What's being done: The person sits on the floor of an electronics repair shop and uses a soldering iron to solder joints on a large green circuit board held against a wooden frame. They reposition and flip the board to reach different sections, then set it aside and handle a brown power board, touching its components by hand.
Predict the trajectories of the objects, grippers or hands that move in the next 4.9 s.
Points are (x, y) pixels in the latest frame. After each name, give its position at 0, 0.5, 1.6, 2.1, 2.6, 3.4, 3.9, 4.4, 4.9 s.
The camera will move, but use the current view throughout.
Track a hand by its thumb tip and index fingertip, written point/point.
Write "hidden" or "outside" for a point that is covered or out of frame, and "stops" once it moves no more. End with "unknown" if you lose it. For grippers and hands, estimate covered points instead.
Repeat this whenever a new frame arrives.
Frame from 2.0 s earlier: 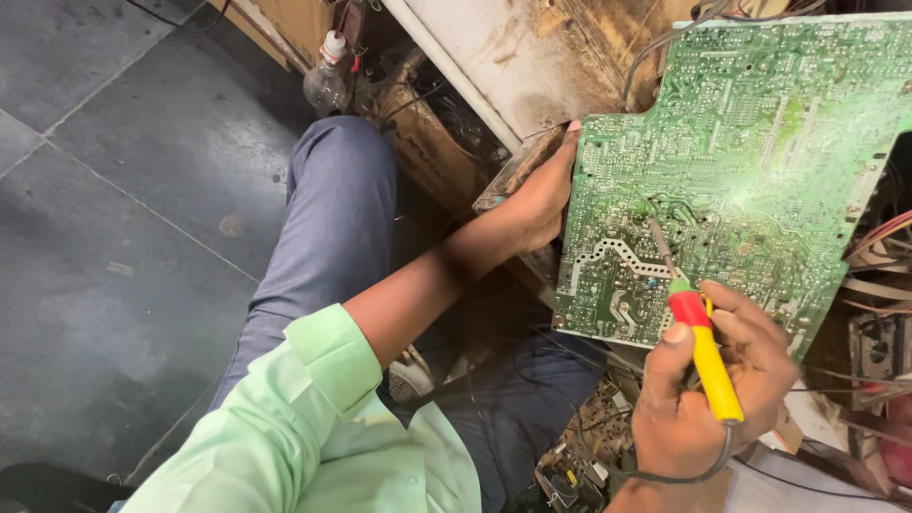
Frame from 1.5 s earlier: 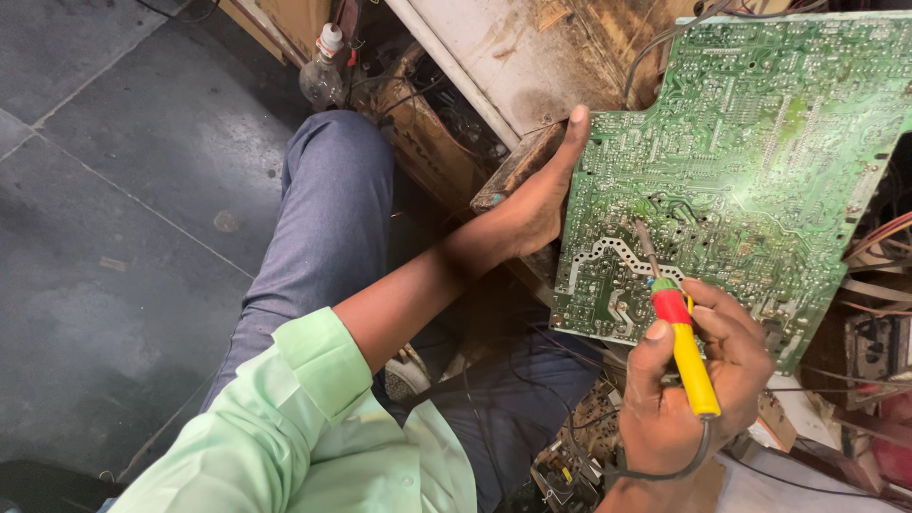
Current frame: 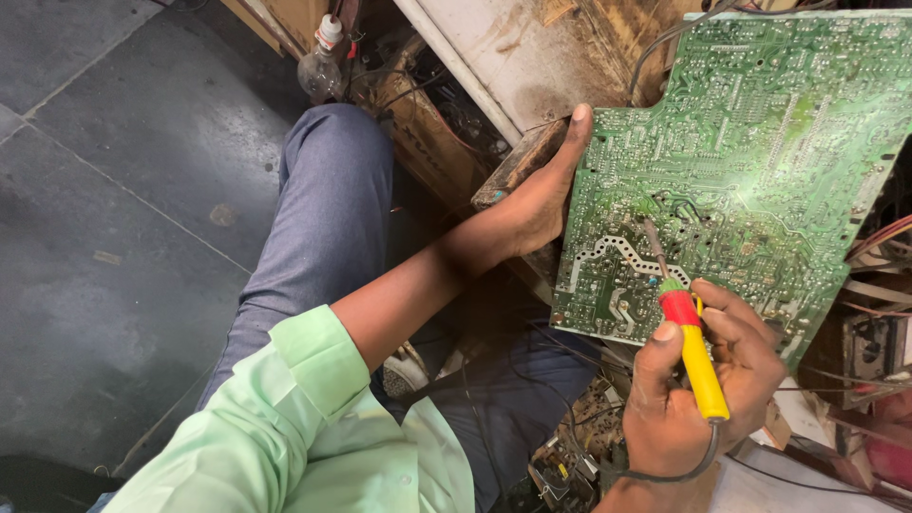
large green circuit board: (728, 181) (727, 179) (727, 180) (732, 185) (690, 197) (679, 189) (693, 200) (740, 199) (737, 182)
yellow and red soldering iron: (681, 312) (679, 312) (675, 312) (687, 340) (786, 496) (828, 381) (817, 351) outside (683, 308)
left hand: (578, 115)/(629, 142) (578, 113)/(623, 148) (577, 111)/(633, 136) (569, 116)/(633, 139) (584, 122)/(625, 150) (577, 125)/(612, 154) (576, 122)/(614, 148) (582, 113)/(644, 132) (567, 115)/(629, 137)
right hand: (666, 323)/(718, 326) (666, 326)/(717, 327) (662, 322)/(711, 324) (677, 356)/(727, 353) (763, 495)/(795, 498) (814, 376)/(845, 386) (834, 381)/(839, 362) (832, 483)/(883, 499) (674, 326)/(725, 325)

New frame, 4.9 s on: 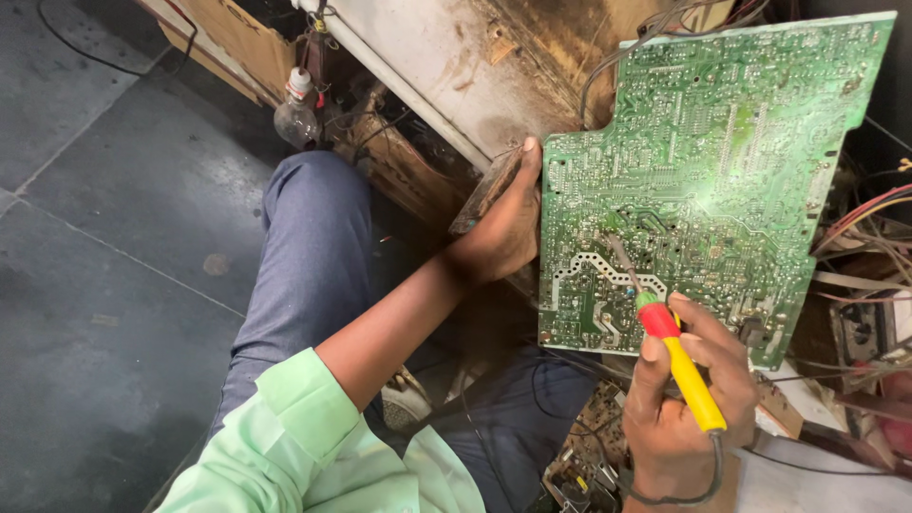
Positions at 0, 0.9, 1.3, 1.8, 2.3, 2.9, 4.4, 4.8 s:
yellow and red soldering iron: (660, 323) (645, 297) (640, 286) (640, 291) (645, 294) (655, 297) (675, 380) (599, 324)
wooden drawer of parts: (492, 192) (492, 192) (492, 192) (492, 192) (492, 192) (492, 192) (491, 196) (522, 223)
left hand: (532, 143)/(595, 156) (528, 142)/(585, 153) (526, 142)/(576, 153) (522, 140)/(573, 152) (522, 141)/(571, 153) (523, 142)/(571, 152) (521, 148)/(572, 160) (511, 181)/(549, 190)
right hand: (652, 343)/(701, 337) (634, 311)/(674, 322) (634, 308)/(666, 313) (637, 307)/(672, 312) (638, 303)/(677, 316) (652, 317)/(691, 318) (627, 394)/(675, 374) (527, 331)/(571, 311)

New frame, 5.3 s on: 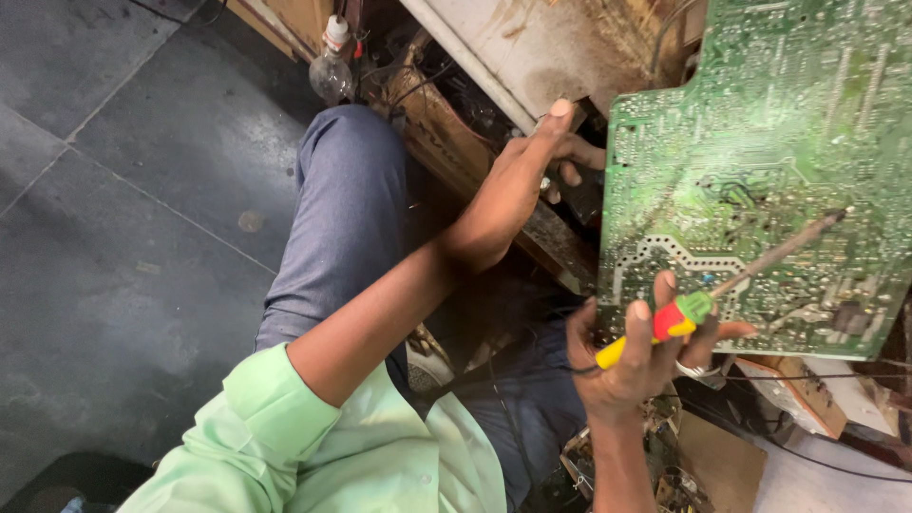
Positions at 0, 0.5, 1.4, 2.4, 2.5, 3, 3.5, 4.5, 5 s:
large green circuit board: (791, 164) (772, 234) (755, 272) (724, 316) (723, 319) (722, 316) (727, 310) (770, 260) (784, 259)
yellow and red soldering iron: (673, 321) (813, 498) outside outside outside outside outside outside outside
wooden drawer of parts: (577, 200) (622, 241) (623, 239) (593, 274) stops
left hand: (562, 114)/(603, 162) (592, 211)/(646, 204) (523, 270)/(550, 251) (513, 304)/(516, 303) (512, 306)/(508, 307) (527, 295)/(520, 290) (539, 297)/(551, 274) (571, 274)/(576, 278) (578, 294)/(592, 273)
right hand: (596, 305)/(637, 304) (696, 404)/(797, 434) (692, 418)/(760, 408) (687, 415)/(737, 398) (688, 413)/(737, 398) (688, 406)/(734, 391) (689, 402)/(733, 387) (690, 400)/(827, 421) (690, 424)/(755, 387)

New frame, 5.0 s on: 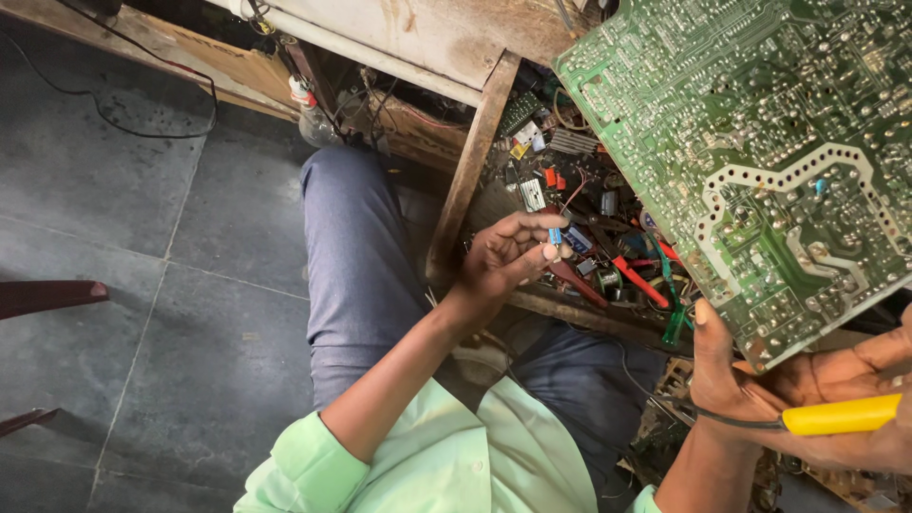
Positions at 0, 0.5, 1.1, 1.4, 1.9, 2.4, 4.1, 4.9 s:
large green circuit board: (770, 135) (767, 138) (769, 126) (763, 131) (786, 78) (878, 6) (793, 253) (793, 253)
yellow and red soldering iron: (862, 415) (862, 415) (844, 407) (848, 405) (898, 363) (749, 256) hidden hidden
wooden drawer of parts: (573, 221) (573, 221) (573, 221) (574, 223) (574, 200) (572, 124) (753, 224) (753, 224)
left hand: (550, 250)/(562, 224) (553, 253)/(561, 231) (539, 316)/(537, 336) (544, 320)/(543, 312) (577, 309)/(562, 301) (635, 242)/(623, 236) (688, 263)/(699, 246) (598, 326)/(612, 311)
right hand: (710, 347)/(764, 290) (738, 362)/(725, 327) (683, 315)/(816, 269) (717, 343)/(794, 283) (703, 315)/(807, 285) (645, 251)/(715, 250) outside (764, 425)/(782, 412)

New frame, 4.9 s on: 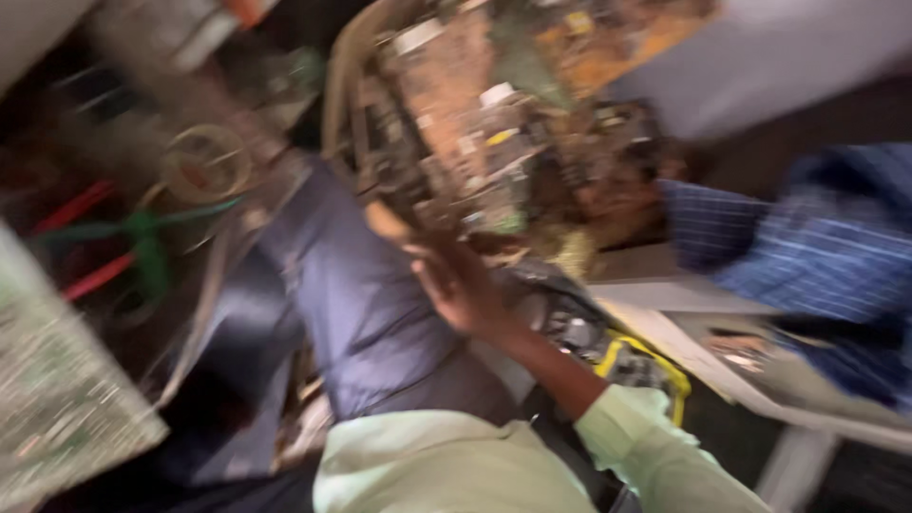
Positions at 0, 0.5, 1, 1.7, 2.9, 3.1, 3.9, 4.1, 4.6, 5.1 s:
blue checked shirt: (826, 256) (826, 256) (901, 267) outside (875, 242) (831, 292) (737, 295) (638, 294) (481, 298) (357, 234)
brown power board: hidden hidden hidden outside outside outside outside outside (738, 154) (537, 274)
left hand: (307, 322)/(295, 304) (459, 350)/(457, 323) (452, 328)/(452, 317) (422, 301)/(424, 283) (404, 290)/(405, 275) (404, 285)/(405, 273) (746, 372)/(701, 276) (616, 308)/(591, 313) (433, 274)/(394, 231) (396, 310)/(384, 276)

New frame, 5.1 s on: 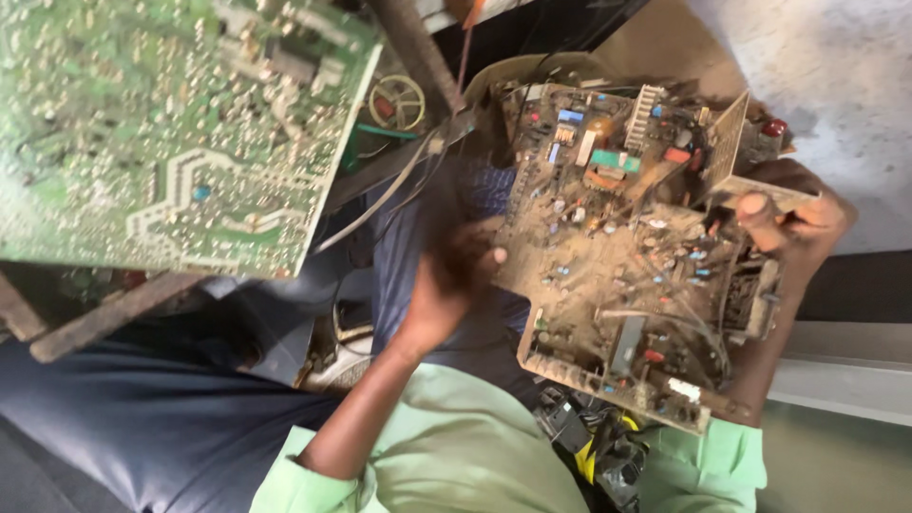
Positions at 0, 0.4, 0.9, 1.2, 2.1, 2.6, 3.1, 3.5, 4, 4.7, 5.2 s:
brown power board: (641, 249) (603, 251) (594, 232) (609, 236) (629, 293) (663, 300) (531, 261) (500, 244) (484, 232) (482, 222) (459, 190)
left hand: (496, 260)/(494, 232) (479, 257)/(474, 226) (472, 263)/(471, 238) (497, 275)/(497, 250) (534, 290)/(530, 262) (535, 300)/(543, 286) (478, 285)/(478, 297) (464, 264)/(475, 276) (444, 261)/(455, 256) (437, 265)/(452, 252) (401, 261)/(425, 252)
right hand: (745, 192)/(755, 196) (706, 176)/(723, 172) (703, 179)/(720, 171) (699, 175)/(711, 164) (661, 196)/(661, 183) (614, 204)/(614, 203) (543, 141)/(546, 146) outside outside outside unknown

